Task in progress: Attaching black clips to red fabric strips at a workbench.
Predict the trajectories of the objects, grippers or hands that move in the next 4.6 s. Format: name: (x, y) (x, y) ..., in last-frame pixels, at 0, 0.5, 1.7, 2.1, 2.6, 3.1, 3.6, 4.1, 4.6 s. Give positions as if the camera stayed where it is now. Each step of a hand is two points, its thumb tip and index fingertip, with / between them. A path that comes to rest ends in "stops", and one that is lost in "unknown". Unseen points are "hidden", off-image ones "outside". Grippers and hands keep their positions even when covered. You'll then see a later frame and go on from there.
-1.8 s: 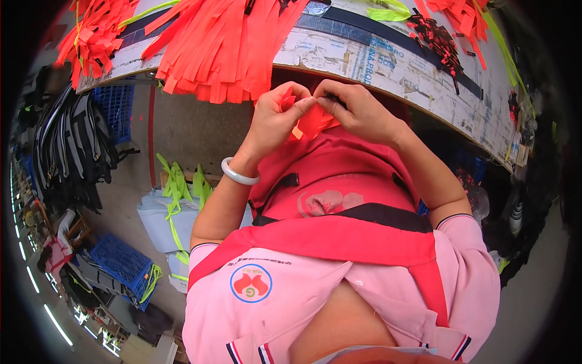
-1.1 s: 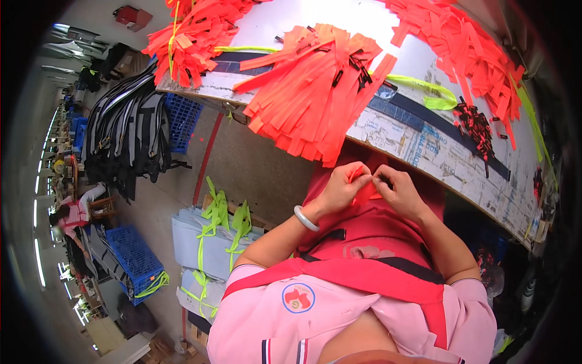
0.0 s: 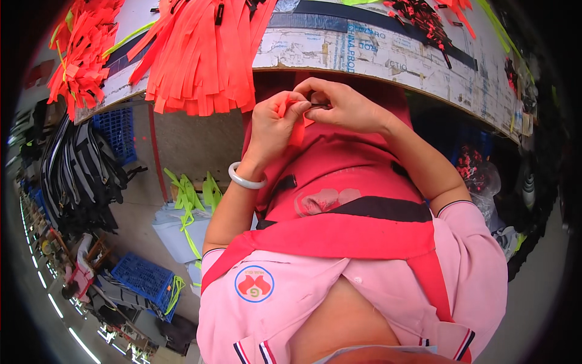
red fabric strip: (296, 130) (293, 130) (300, 130) (302, 132) (295, 137) (286, 139) (287, 136) (289, 127) (289, 131)
black clip: (317, 106) (311, 99) (324, 120) (328, 122) (313, 120) (307, 131) (306, 122) (311, 131) (313, 136)
left hand: (303, 102)/(304, 104) (296, 101)/(299, 102) (305, 112)/(311, 110) (307, 114)/(311, 111) (298, 112)/(305, 109) (291, 114)/(298, 110) (296, 112)/(302, 105) (300, 124)/(301, 115) (305, 128)/(310, 119)
right hand: (311, 112)/(302, 100) (321, 85)/(306, 82) (313, 101)/(307, 104) (311, 106)/(316, 108) (314, 107)/(311, 108) (309, 117)/(310, 118) (310, 106)/(308, 105) (305, 127)/(305, 116) (305, 129)/(306, 120)

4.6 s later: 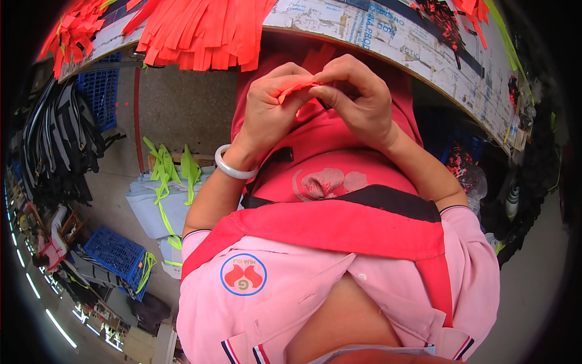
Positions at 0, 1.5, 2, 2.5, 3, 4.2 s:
red fabric strip: (298, 91) outside (248, 6) (248, 6) (248, 6) hidden
black clip: (322, 102) outside outside outside outside hidden
red fabric strip: hidden (297, 93) (284, 99) (285, 86) (292, 80) (308, 105)
left hand: (316, 92)/(323, 82) (326, 98)/(325, 96) (306, 70)/(303, 67) (283, 57)/(298, 62) (299, 64)/(295, 52) (329, 90)/(328, 86)
right hand: (317, 91)/(320, 82) outside (285, 63)/(280, 56) (301, 50)/(296, 50) (304, 55)/(300, 52) (339, 24)/(334, 37)

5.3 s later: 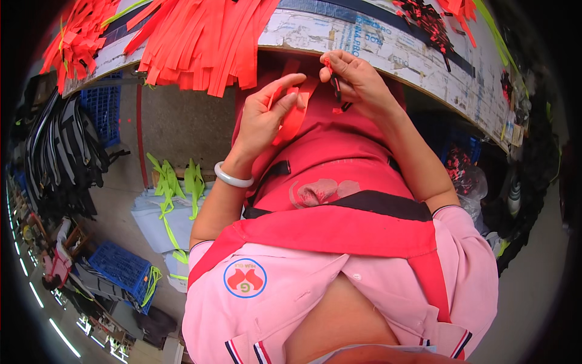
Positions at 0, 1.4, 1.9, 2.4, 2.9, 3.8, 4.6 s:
red fabric strip: (291, 123) (282, 122) (286, 128) (283, 130) (284, 131) (282, 109) (286, 109)
black clip: (335, 85) (305, 108) (300, 114) (302, 120) (301, 118) (311, 117) (316, 120)
left hand: (299, 96)/(304, 86) (290, 90)/(295, 85) (286, 92)/(293, 91) (288, 98)/(295, 97) (287, 96)/(296, 97) (295, 100)/(300, 92) (301, 103)/(308, 98)
right hand: (332, 58)/(320, 65) (312, 79)/(306, 81) (306, 96)/(305, 97) (305, 100)/(306, 101) (304, 96)/(304, 97) (299, 102)/(299, 90) (303, 102)/(303, 93)

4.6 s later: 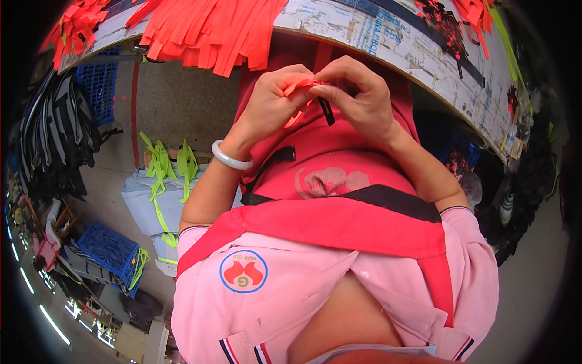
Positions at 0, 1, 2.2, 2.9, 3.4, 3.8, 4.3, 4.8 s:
red fabric strip: (300, 96) (359, 79) (339, 53) (268, 1) (268, 1) (268, 1) hidden hidden
black clip: (326, 110) (351, 73) (325, 90) outside outside outside hidden hidden
red fabric strip: hidden (323, 82) (292, 82) (297, 108) (304, 107) (309, 80) (313, 85) (326, 89)
black clip: hidden hidden hidden (329, 51) hidden hidden hidden (346, 81)
left hand: (315, 91)/(322, 87) (343, 58)/(350, 59) (301, 24)/(308, 29) (285, 59)/(285, 49) (310, 70)/(306, 41) (306, 59)/(307, 56) (307, 63)/(306, 63) (323, 74)/(325, 69)
right hand: (318, 90)/(319, 81) (354, 53)/(354, 60) (333, 75)/(332, 72) (284, 18)/(283, 17) (293, 49)/(286, 44) (319, 53)/(319, 50) (318, 66)/(318, 67) (344, 25)/(336, 30)

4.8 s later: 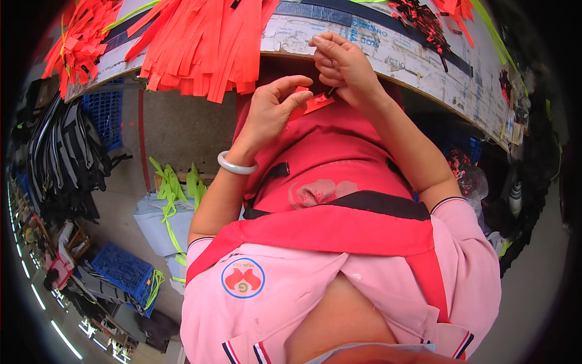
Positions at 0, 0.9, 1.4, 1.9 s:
red fabric strip: (311, 104) (307, 104) (300, 109) (298, 109)
black clip: (327, 94) (304, 80) (297, 89) (300, 89)
left hand: (306, 90)/(308, 85) (296, 88)/(300, 81) stops
right hand: (318, 40)/(312, 47) (312, 75)/(305, 71) (302, 92)/(298, 83) (306, 84)/(302, 86)

